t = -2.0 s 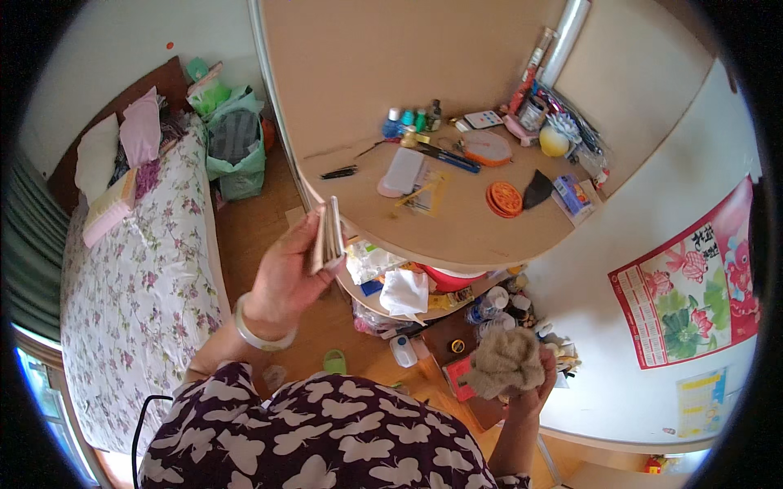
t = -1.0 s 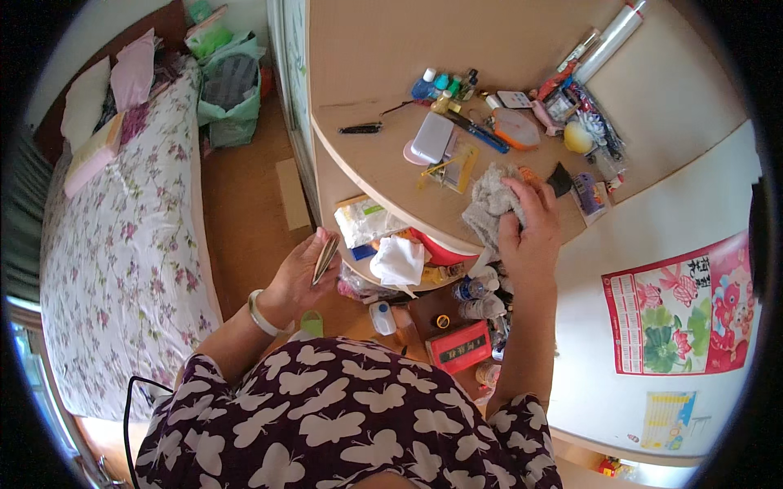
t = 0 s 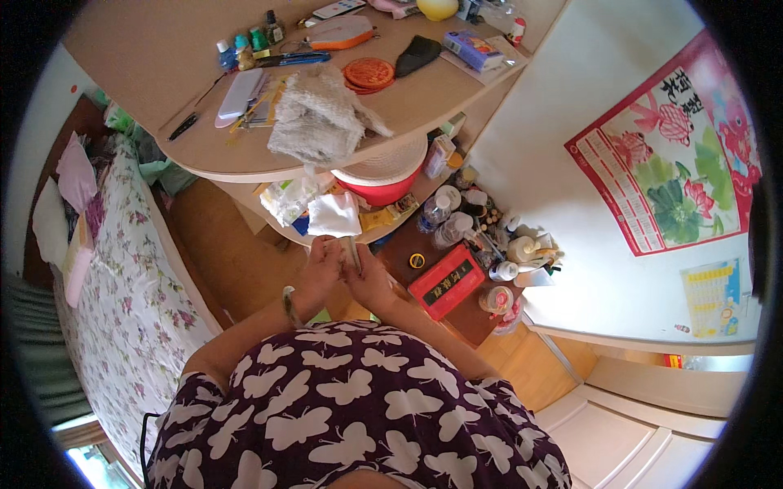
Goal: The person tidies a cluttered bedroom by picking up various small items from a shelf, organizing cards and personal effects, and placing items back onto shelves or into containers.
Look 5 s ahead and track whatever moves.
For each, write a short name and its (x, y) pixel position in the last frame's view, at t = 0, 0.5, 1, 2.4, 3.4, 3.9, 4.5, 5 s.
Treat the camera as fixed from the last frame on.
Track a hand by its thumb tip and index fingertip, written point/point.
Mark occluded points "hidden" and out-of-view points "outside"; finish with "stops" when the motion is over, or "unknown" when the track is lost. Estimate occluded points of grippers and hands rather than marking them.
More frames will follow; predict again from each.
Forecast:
small stack of beige paper packets: (351, 254) (374, 250) (457, 181) hidden hidden hidden hidden hidden
left hand: (338, 245)/(340, 244) (337, 245)/(350, 252) (301, 285)/(304, 280) (279, 320)/(280, 317) (286, 332)/(285, 327) (284, 333)/(284, 330) (215, 254)/(215, 249) (187, 140)/(185, 129)
right hand: (346, 266)/(348, 250) (376, 257)/(373, 243) (456, 194)/(459, 184) (431, 203)/(432, 199) (440, 203)/(435, 200) (434, 203)/(430, 203) (456, 192)/(450, 162) (315, 154)/(303, 115)

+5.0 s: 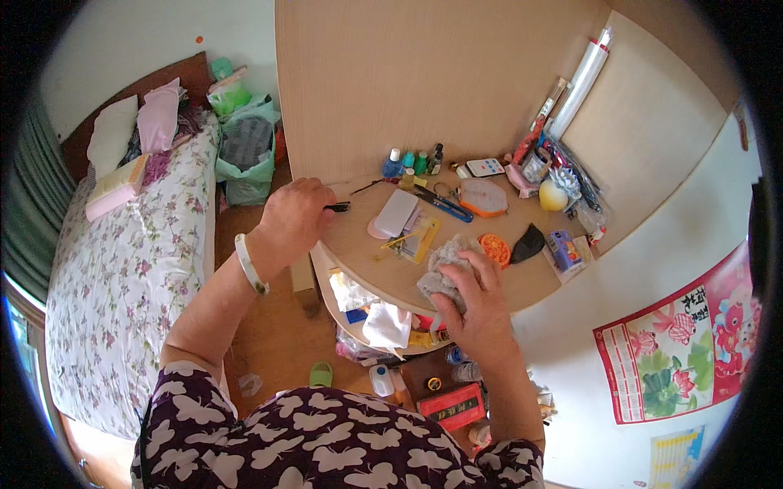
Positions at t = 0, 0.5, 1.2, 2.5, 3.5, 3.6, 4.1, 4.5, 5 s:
beige cleaning cloth: (450, 271) (452, 274) (471, 269) (464, 276) stops
short black pens: (335, 207) (290, 212) (263, 283) (355, 222) (294, 230) (291, 271) (283, 319) (292, 332) (296, 337)
white rectangular case: (396, 213) (396, 213) (396, 213) (442, 250) stops
pink round compact: (377, 229) (377, 229) (377, 229) (371, 227) (318, 224) (311, 268) (301, 316) (309, 330) (314, 334)
small purple and white item: hidden hidden hidden (411, 225) (411, 225) (417, 226) (411, 209) (400, 210) (402, 219)
left hand: (330, 215)/(331, 202) (291, 220)/(298, 208) (283, 280)/(283, 292) (364, 237)/(366, 219) (321, 230)/(328, 233) (316, 272)/(325, 277) (304, 318)/(313, 321) (313, 334)/(319, 336) (315, 338)/(320, 343)
right hand: (441, 299)/(449, 268) (454, 298)/(457, 272) (475, 283)/(476, 252) (471, 266)/(467, 256) (434, 232)/(429, 223) (433, 231)/(430, 223) (425, 211)/(418, 202) (403, 229)/(404, 220) (409, 229)/(410, 222)

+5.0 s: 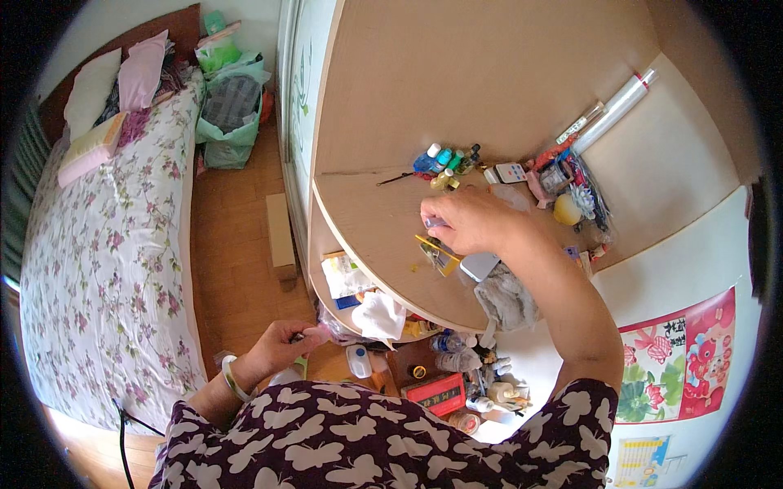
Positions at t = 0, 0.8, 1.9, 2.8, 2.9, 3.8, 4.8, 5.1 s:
short black pens: (297, 336) (280, 335) (288, 335) (362, 346) (369, 355) (299, 333) (293, 333) (292, 336)
pink round compact: (317, 333) (298, 332) (307, 331) (372, 321) (382, 334) (307, 314) (300, 314) (300, 316)
small purple and white item: (436, 224) (439, 156) (484, 145) (424, 309) (424, 317) (473, 239) (482, 270) (482, 262)
thin dark pick with red charm: (394, 178) (394, 178) (463, 135) (403, 292) (397, 310) (321, 287) (314, 288) (313, 291)
thin yellow stick: (437, 248) (437, 248) (437, 248) (437, 248) (437, 248) (434, 247) (451, 284) (448, 288)
left hand: (320, 339)/(323, 342) (304, 336)/(308, 340) (312, 336)/(317, 341) (358, 306)/(382, 325) (367, 324)/(387, 342) (294, 305)/(305, 323) stops
right hand: (436, 231)/(436, 223) (434, 156)/(432, 152) (460, 143)/(461, 142) (399, 310)/(399, 303) (404, 316)/(406, 307) (464, 252)/(462, 241) (474, 286)/(478, 278) (470, 270)/(470, 262)

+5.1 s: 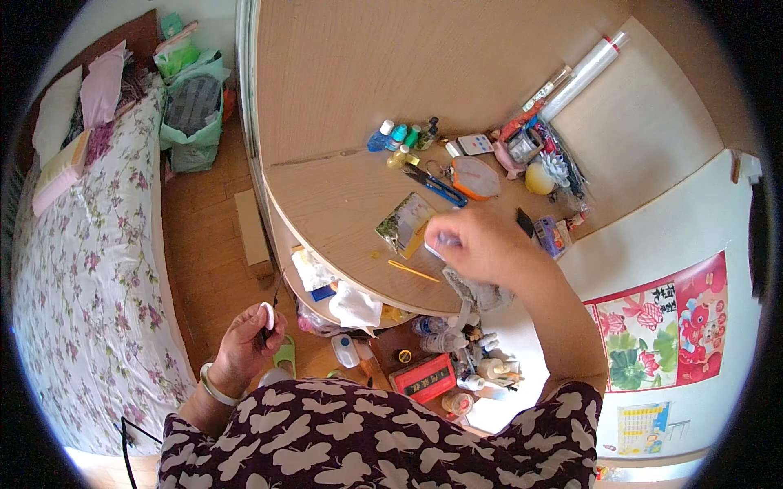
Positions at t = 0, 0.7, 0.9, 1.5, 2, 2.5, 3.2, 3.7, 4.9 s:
short black pens: (263, 336) (256, 334) (255, 327) (260, 325) (263, 328) hidden hidden hidden (181, 424)
pink round compact: (267, 315) (259, 313) (258, 308) (263, 305) (267, 308) (302, 333) (328, 397) (264, 440) (194, 424)
small purple and white item: (448, 241) (384, 209) (402, 205) (468, 190) (458, 252) hidden hidden hidden hidden
thin dark pick with red charm: (278, 287) (268, 288) (267, 285) (272, 279) (275, 282) (319, 297) (341, 366) (271, 413) hidden
yellow picture card: (406, 225) (371, 195) (344, 220) (411, 171) (398, 194) (382, 340) (399, 404) (337, 458) (220, 445)
left hand: (260, 308)/(271, 324) (252, 307)/(264, 321) (252, 299)/(265, 315) (257, 297)/(268, 314) (259, 301)/(269, 316) (297, 330)/(310, 341) (339, 404)/(340, 396) (284, 450)/(274, 439) (208, 426)/(194, 425)
right hand: (438, 249)/(437, 241) (366, 219)/(383, 196) (337, 278)/(369, 224) (438, 172)/(450, 180) (436, 221)/(446, 209) (431, 357)/(431, 367) (434, 411)/(446, 420) (393, 449)/(397, 462) (282, 442)/(253, 453)

